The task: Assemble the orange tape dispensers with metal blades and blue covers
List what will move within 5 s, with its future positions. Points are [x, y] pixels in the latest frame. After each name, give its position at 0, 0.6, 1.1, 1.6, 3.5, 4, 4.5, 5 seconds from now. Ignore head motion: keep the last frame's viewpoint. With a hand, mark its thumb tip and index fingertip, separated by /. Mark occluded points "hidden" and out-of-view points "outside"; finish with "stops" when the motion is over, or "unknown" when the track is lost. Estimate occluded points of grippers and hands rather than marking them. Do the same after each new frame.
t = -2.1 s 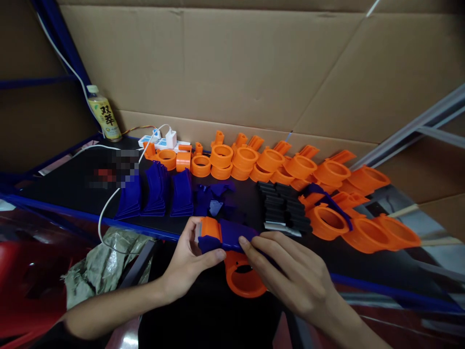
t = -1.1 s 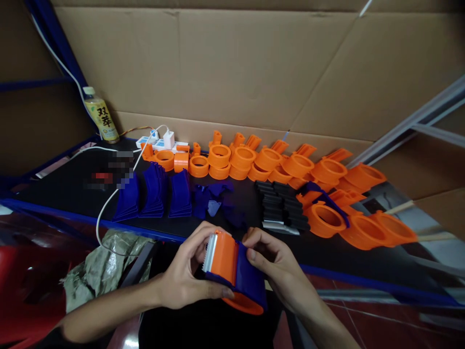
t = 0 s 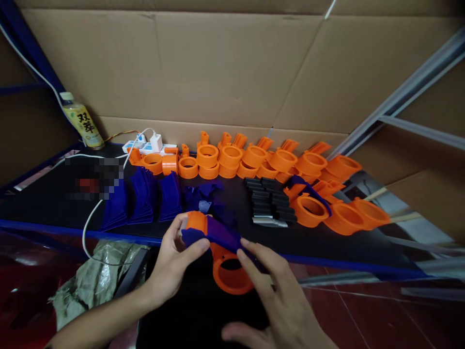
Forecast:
orange tape dispenser with blue cover: [222, 250] [298, 206] [318, 193] [308, 191] hidden [379, 212] [376, 211] [380, 211]
left hand: [208, 241]/[201, 222] [221, 256]/[220, 216] [223, 252]/[236, 249] [227, 258]/[238, 255] [229, 261]/[239, 264] stops
right hand: [229, 306]/[236, 247] [290, 227]/[319, 190] [309, 195]/[330, 179] [302, 197]/[324, 176] unknown

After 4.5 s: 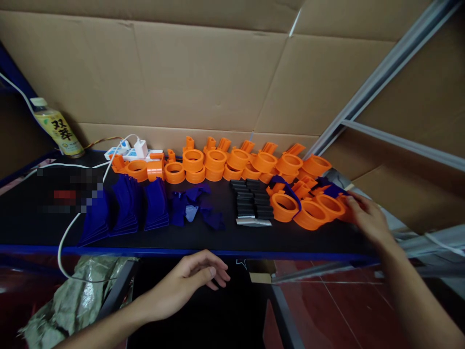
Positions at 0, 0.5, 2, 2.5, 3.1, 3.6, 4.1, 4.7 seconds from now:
orange tape dispenser body: [309, 212] [309, 212] [325, 198] [218, 290] [211, 300] [208, 299] [202, 299] [210, 293]
orange tape dispenser body: [329, 206] [329, 206] [329, 206] [329, 206] [317, 205] [314, 206] stops
serrated metal blade: hidden hidden hidden hidden hidden hidden [243, 222] [232, 240]
left hand: [218, 266]/[228, 267] [218, 266]/[228, 267] [219, 267]/[230, 270] [196, 243]/[216, 238] [204, 245]/[218, 248] [208, 245]/[217, 249] [207, 242]/[213, 249] [212, 243]/[215, 244]
right hand: [348, 196]/[345, 191] [341, 210]/[335, 201] [332, 217]/[333, 209] [268, 342]/[250, 315] [311, 203]/[319, 194] [313, 199]/[318, 187] [250, 228]/[244, 226] [239, 235]/[237, 238]

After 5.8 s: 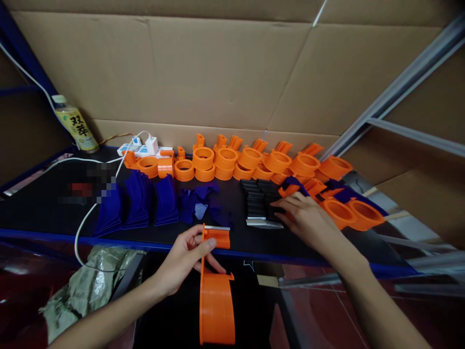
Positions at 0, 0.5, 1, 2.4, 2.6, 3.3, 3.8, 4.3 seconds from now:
orange tape dispenser body: [217, 293] [225, 291] [215, 290] [198, 294] [198, 293] [205, 292] [206, 295] [202, 294]
serrated metal blade: [217, 228] [220, 227] [209, 225] [200, 222] stops
black roller: [277, 209] [247, 229] [209, 233] [201, 230] stops
small blue side cap: hidden hidden hidden hidden [213, 197] [214, 226] [216, 231] [214, 231]
left hand: [217, 237]/[219, 238] [223, 242]/[222, 235] [216, 237]/[215, 234] [202, 227]/[203, 230] [202, 227]/[202, 230] [202, 225]/[202, 224] stops
right hand: [276, 210]/[271, 205] [249, 237]/[244, 231] [233, 249]/[214, 241] [218, 200]/[214, 200] [221, 196]/[217, 197] [218, 233]/[211, 214] [219, 240]/[209, 218] [215, 240]/[209, 218]

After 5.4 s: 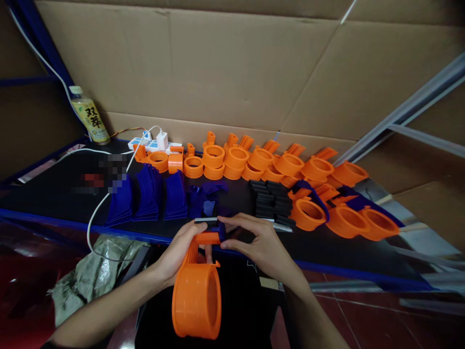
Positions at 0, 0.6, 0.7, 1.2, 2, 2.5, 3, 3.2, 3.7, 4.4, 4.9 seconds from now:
orange tape dispenser body: [198, 290] [196, 290] [198, 291] [227, 287] [220, 278] [201, 285] [220, 267] [229, 261] [231, 261] [225, 271] [231, 267]
serrated metal blade: [206, 219] [206, 219] [205, 220] [208, 219] [204, 218] [202, 217] hidden hidden hidden [195, 260] [202, 256]
small blue side cap: [222, 232] [219, 233] [218, 233] [225, 232] [200, 232] [184, 232] [181, 229] [191, 231] [196, 234] [206, 291] [212, 283]
curved blue cover: hidden hidden hidden hidden hidden [176, 186] [214, 177] [229, 221] [230, 231] [245, 276] [249, 273]
left hand: [208, 224]/[211, 229] [210, 229]/[211, 226] [212, 235]/[210, 227] [203, 228]/[217, 211] [181, 214]/[207, 208] [183, 216]/[213, 204] [184, 227]/[195, 209] [199, 229]/[197, 218] [207, 236]/[201, 228] [228, 305]/[215, 239] [227, 290]/[218, 234]
right hand: [221, 242]/[217, 219] [221, 242]/[215, 220] [223, 241]/[214, 219] [230, 238]/[218, 217] [232, 236]/[223, 254] [175, 181]/[181, 176] [222, 168]/[218, 164] [242, 227]/[236, 219] [238, 245]/[230, 236] [233, 254]/[231, 244] [250, 246]/[240, 237]

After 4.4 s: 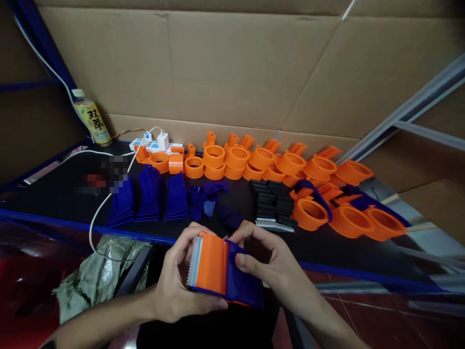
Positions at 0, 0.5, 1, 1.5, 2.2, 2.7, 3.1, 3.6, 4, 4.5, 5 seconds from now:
orange tape dispenser body: [224, 271] [234, 268] [236, 289] [229, 291] [243, 286] [323, 231] [345, 215] [350, 217] stops
orange tape dispenser body: [348, 218] [348, 218] [349, 219] [355, 207] [233, 223] [231, 245] [235, 259] [214, 263] [212, 271] [222, 282] [217, 286]
serrated metal blade: [194, 261] [201, 256] [205, 233] [203, 233] hidden hidden hidden hidden hidden hidden hidden
small blue side cap: [206, 292] [212, 284] [205, 255] [192, 256] [201, 246] hidden hidden hidden hidden hidden hidden
curved blue cover: [244, 277] [252, 274] [253, 288] [239, 307] [255, 273] [333, 216] [355, 201] [358, 205] stops
serrated metal blade: hidden hidden hidden hidden hidden hidden hidden hidden [264, 224] [236, 225] [219, 220]
left hand: [227, 306]/[215, 239] [227, 291]/[218, 234] [216, 260]/[222, 234] [198, 266]/[234, 237] [185, 243]/[214, 210] [218, 236]/[220, 222] [223, 244]/[217, 221] [216, 250]/[221, 228] [206, 219]/[236, 244] [224, 236]/[229, 226] [220, 231]/[223, 226]
right hand: [232, 254]/[230, 245] [250, 247]/[240, 237] [339, 220]/[344, 204] [337, 229]/[355, 195] [254, 298]/[247, 264] unknown

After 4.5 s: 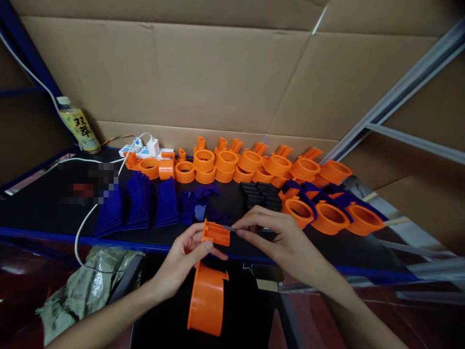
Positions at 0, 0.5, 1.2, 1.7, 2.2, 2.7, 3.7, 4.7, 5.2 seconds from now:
orange tape dispenser body: [209, 286] [205, 291] [199, 288] [202, 293] [217, 286] [216, 292] [196, 291] [195, 289] [186, 293]
serrated metal blade: [224, 228] [209, 223] [210, 222] [214, 226] [211, 222] [209, 225] [200, 223] [194, 219] [195, 220]
black roller: hidden hidden hidden [272, 206] [252, 227] [208, 232] [201, 230] [196, 226] [197, 225]
small blue side cap: hidden hidden hidden hidden hidden hidden [221, 224] [213, 218] [213, 224]
left hand: [212, 239]/[219, 229] [209, 234]/[213, 229] [204, 230]/[208, 227] [209, 234]/[213, 230] [212, 235]/[210, 227] [210, 239]/[209, 224] [203, 229]/[199, 228] [196, 223]/[196, 221] [189, 221]/[204, 229]
right hand: [241, 230]/[234, 229] [216, 221]/[209, 220] [281, 206]/[275, 199] [276, 206]/[273, 202] [253, 227]/[251, 220] [224, 243]/[213, 235] [231, 239]/[221, 230] [219, 220]/[215, 217] [214, 236]/[207, 206]

